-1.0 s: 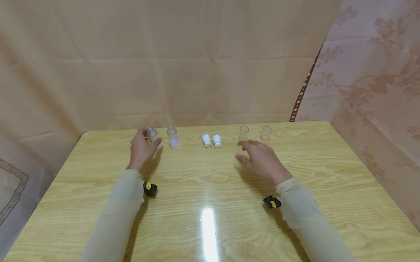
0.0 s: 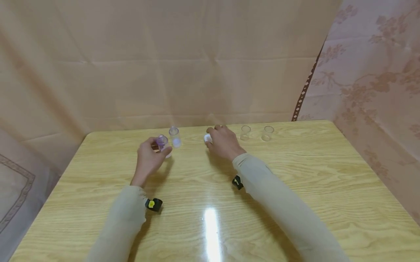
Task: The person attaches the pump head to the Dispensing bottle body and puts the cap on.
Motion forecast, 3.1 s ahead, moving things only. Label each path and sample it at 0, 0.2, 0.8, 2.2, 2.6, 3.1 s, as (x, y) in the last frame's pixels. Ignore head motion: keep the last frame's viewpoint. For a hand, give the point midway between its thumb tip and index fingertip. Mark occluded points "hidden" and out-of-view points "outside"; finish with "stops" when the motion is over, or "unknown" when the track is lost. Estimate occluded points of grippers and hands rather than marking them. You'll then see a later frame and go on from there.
clear dispensing bottle body: (163, 144) (166, 146) (173, 151) (189, 146) stops
white pump head: (207, 138) (206, 138) (204, 140) (223, 146) (225, 149) (227, 148)
left hand: (167, 145) (170, 147) (177, 152) (194, 147) stops
right hand: (208, 137) (206, 137) (205, 140) (220, 146) (223, 148) (224, 148)

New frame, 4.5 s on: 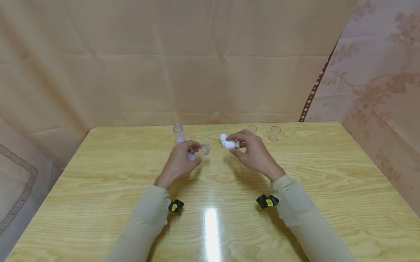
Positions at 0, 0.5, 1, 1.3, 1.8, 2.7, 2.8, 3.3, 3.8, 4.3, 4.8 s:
clear dispensing bottle body: (199, 152) (201, 153) (204, 155) stops
white pump head: (231, 145) (229, 145) (226, 147) (225, 148) (224, 150) stops
left hand: (202, 153) (204, 155) (207, 157) (208, 157) stops
right hand: (229, 146) (227, 146) (225, 149) (224, 150) (223, 151) (222, 153) stops

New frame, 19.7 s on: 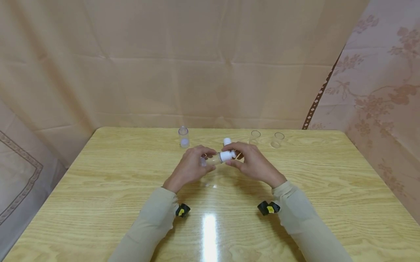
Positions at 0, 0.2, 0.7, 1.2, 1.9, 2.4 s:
right hand: (225, 157) (225, 157) (225, 157) (229, 156) (246, 149) (258, 138)

